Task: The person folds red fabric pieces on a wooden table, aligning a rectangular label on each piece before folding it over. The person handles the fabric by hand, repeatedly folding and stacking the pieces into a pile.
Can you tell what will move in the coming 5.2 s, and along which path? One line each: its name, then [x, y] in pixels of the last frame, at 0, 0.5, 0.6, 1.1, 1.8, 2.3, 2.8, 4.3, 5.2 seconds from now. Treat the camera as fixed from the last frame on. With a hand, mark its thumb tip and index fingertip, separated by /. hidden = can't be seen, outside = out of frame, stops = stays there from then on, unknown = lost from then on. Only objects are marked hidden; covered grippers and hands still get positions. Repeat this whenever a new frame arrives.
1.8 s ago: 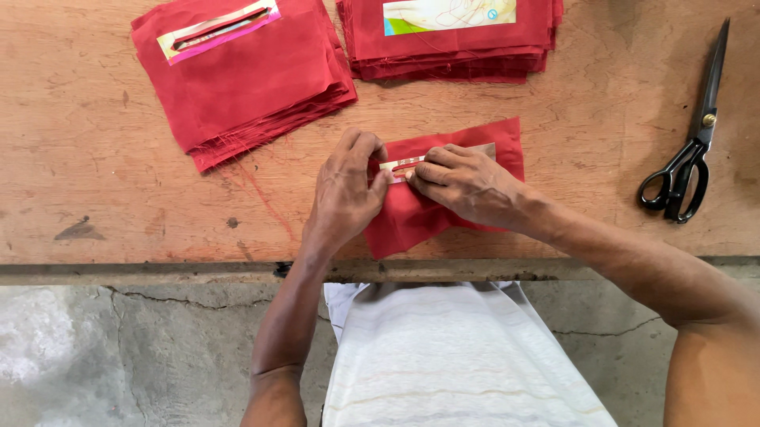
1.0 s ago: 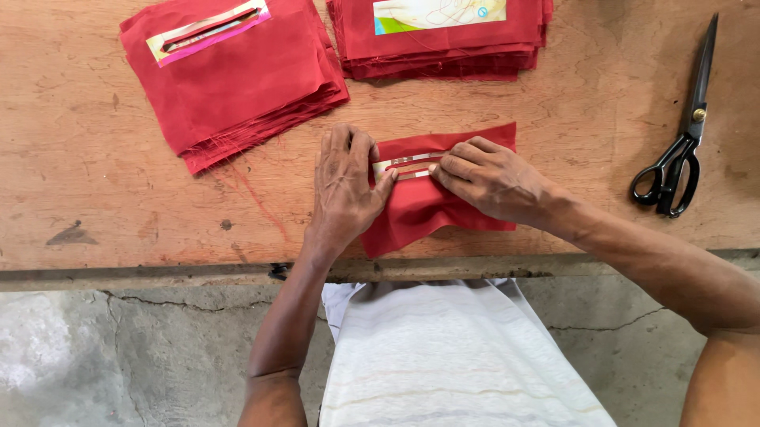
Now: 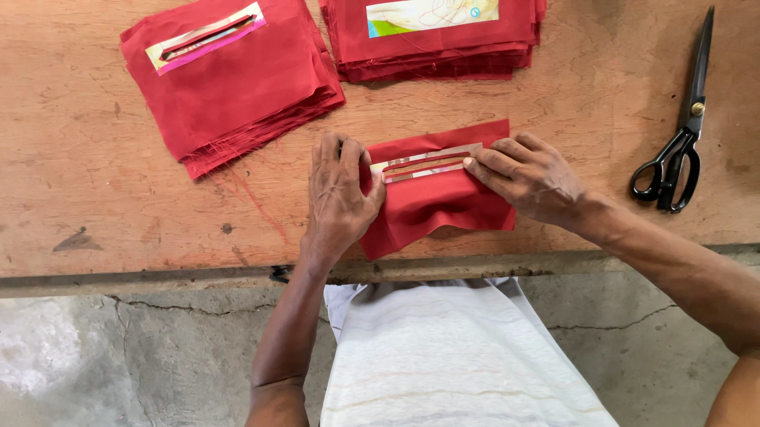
red fabric piece with pale printed label: [433, 186] [430, 177] [431, 185] [422, 166] [415, 167] [409, 168] [413, 169] [419, 167] [413, 165]
left hand: [376, 172]/[364, 161] [369, 174]/[368, 158] [368, 173]/[373, 151] [369, 161]/[382, 142] [457, 204]/[451, 156] [447, 206]/[447, 160] [438, 134]/[424, 132] [449, 134]/[426, 122] [434, 135]/[423, 125]
right hand: [488, 178]/[470, 162] [479, 160]/[493, 121] [478, 164]/[488, 134] [474, 143]/[461, 131] [467, 130]/[453, 120] [460, 128]/[459, 125] [464, 141]/[463, 133] [461, 135]/[472, 129] [455, 127]/[468, 120]

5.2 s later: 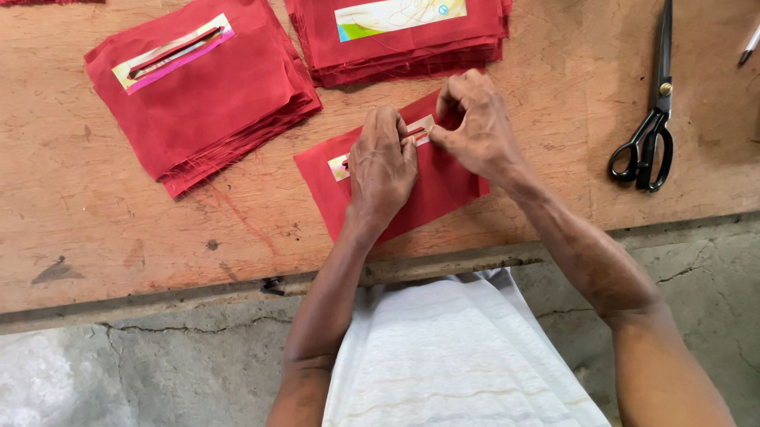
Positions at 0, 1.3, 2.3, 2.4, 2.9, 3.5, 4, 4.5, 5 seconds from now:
red fabric piece with pale printed label: [392, 170] [419, 167] [411, 158] [408, 160] [413, 170] [409, 169] [413, 161] [406, 155] [373, 180]
left hand: [411, 139]/[399, 129] [347, 153]/[335, 146] [332, 154]/[330, 134] [333, 154]/[327, 136] [349, 169]/[338, 154] [345, 153]/[332, 143] [348, 151]/[337, 137] [306, 133]/[301, 117] [411, 177]/[399, 105]
right hand: [432, 129]/[444, 121] [472, 139]/[470, 122] [463, 142]/[469, 125] [461, 146]/[466, 129] [467, 151]/[475, 137] [466, 156]/[471, 137] [475, 141]/[480, 115] [466, 133]/[468, 105] [428, 152]/[429, 128]

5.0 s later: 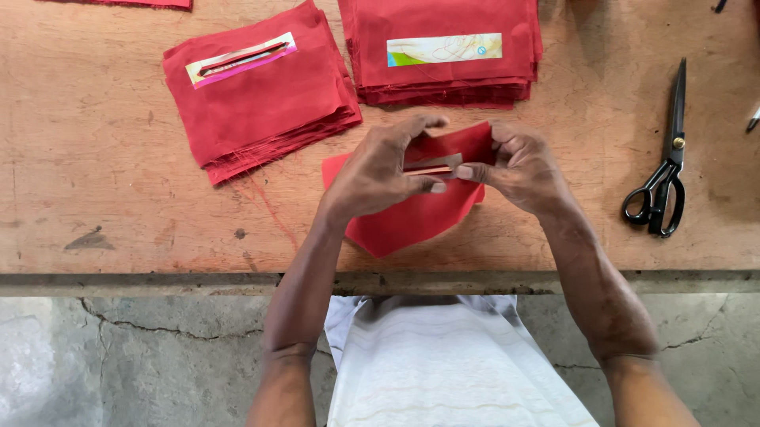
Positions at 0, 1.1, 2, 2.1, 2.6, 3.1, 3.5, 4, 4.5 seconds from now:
red fabric piece with pale printed label: [410, 190] [410, 207] [416, 205] [416, 205] [436, 211] [441, 180] [423, 186] [316, 68] [244, 85]
left hand: [447, 188]/[443, 126] [431, 167]/[436, 154] [440, 183]/[425, 158] [440, 190]/[430, 163] [435, 201]/[439, 182] [372, 179]/[369, 150] [348, 166]/[356, 155] [263, 93]/[203, 28] [194, 102]/[155, 56]
right hand: [461, 171]/[461, 151] [439, 159]/[442, 127] [447, 181]/[445, 118] [444, 174]/[443, 126] [464, 170]/[461, 141] [507, 163]/[502, 143] [478, 171]/[477, 152] [496, 172]/[488, 151] unknown

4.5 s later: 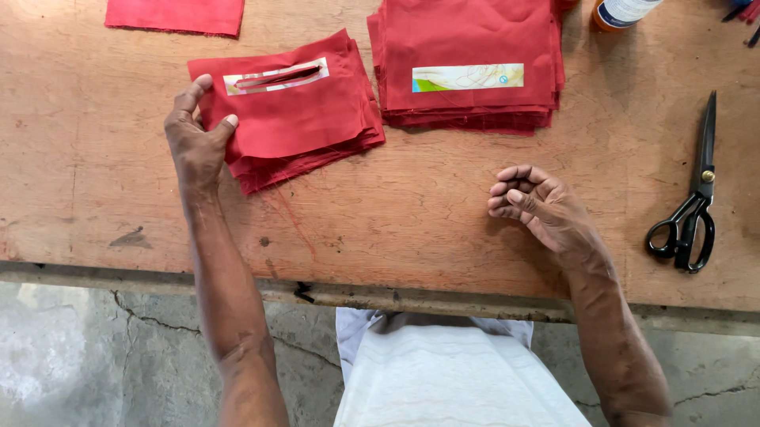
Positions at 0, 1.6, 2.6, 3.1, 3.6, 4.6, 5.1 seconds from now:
red fabric piece with white and green label: [468, 52] [453, 49] [457, 120] [459, 164] [439, 174] stops
left hand: [237, 117]/[209, 76] [394, 134]/[393, 104] [429, 130]/[417, 82] [413, 193]/[411, 170] [396, 206]/[378, 161] [415, 220]/[414, 211] [409, 228]/[416, 220]

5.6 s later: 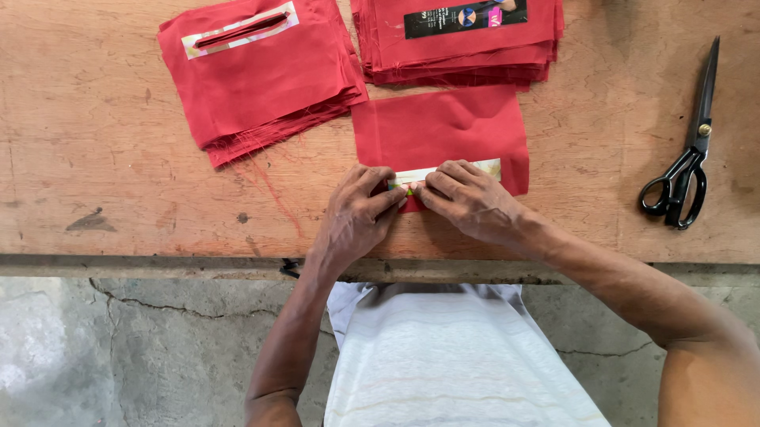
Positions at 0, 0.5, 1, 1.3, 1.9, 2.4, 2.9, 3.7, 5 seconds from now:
red fabric piece with white and green label: [441, 146] [440, 145] [444, 146] [444, 148] [443, 148] [443, 148] [448, 147] [468, 220] [442, 180]
left hand: [401, 200]/[404, 190] [405, 179]/[390, 162] [404, 182]/[390, 165] [403, 183]/[389, 165] [402, 184]/[386, 168] [390, 185]/[385, 174] [435, 247]/[437, 225] [423, 266]/[441, 248] [396, 168]/[395, 158]
right hand: [437, 200]/[420, 185] [435, 200]/[419, 184] [446, 200]/[428, 183] [459, 199]/[442, 183] [485, 199]/[468, 181] [507, 197]/[493, 182] [492, 207]/[507, 182] [490, 250]/[501, 158] [421, 174]/[415, 158]

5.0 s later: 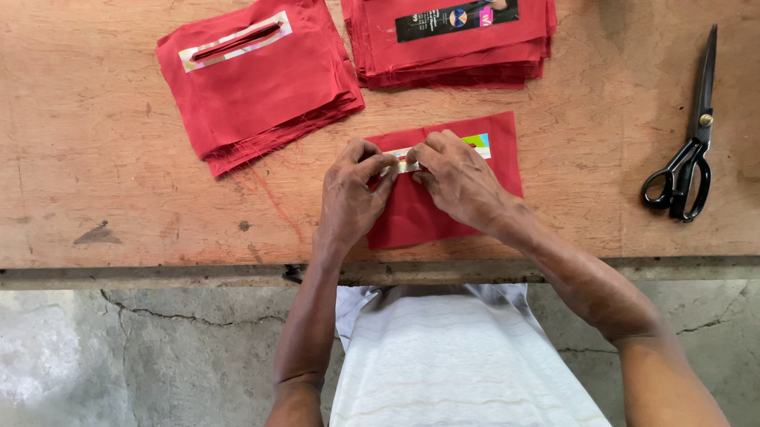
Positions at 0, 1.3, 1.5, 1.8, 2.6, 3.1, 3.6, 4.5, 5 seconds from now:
left hand: [395, 169]/[394, 159] [394, 173]/[395, 165] [393, 173]/[396, 165] [394, 176]/[397, 167] [392, 160]/[387, 159] [398, 163]/[385, 156] [397, 166]/[378, 147] [394, 162]/[377, 149] [393, 163]/[377, 153]
right hand: [421, 175]/[414, 159] [426, 171]/[408, 163] [425, 178]/[409, 167] [426, 181]/[412, 168] [423, 182]/[410, 169] [425, 181]/[408, 168] [435, 181]/[415, 167] [469, 177]/[452, 164] [486, 174]/[471, 164]

